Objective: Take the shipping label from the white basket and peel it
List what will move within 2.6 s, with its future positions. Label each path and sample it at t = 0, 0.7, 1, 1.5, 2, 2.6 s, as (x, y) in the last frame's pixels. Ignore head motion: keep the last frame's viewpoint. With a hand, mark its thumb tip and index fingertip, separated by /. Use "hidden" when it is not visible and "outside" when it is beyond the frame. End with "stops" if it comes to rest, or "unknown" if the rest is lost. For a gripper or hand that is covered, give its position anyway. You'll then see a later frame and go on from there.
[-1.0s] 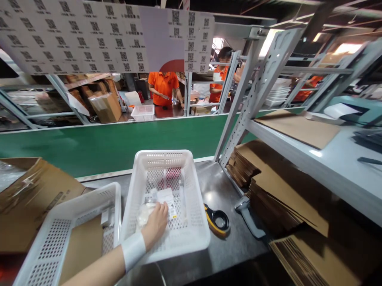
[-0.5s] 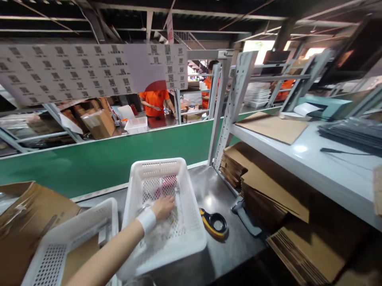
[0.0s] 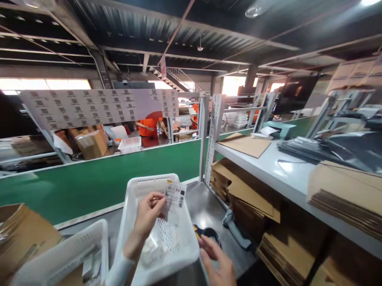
white shipping label: (173, 201) (176, 244) (177, 246) (176, 252) (176, 262) (182, 267)
left hand: (166, 196)/(161, 198) (165, 238)/(158, 250) (164, 240)/(158, 253) (162, 245)/(156, 259) (160, 252)/(155, 267) (168, 257)/(162, 273)
right hand: (201, 243)/(198, 233) (188, 258)/(193, 270) (190, 260)/(195, 273) (188, 264)/(194, 278) (190, 278)/outside (198, 283)/outside

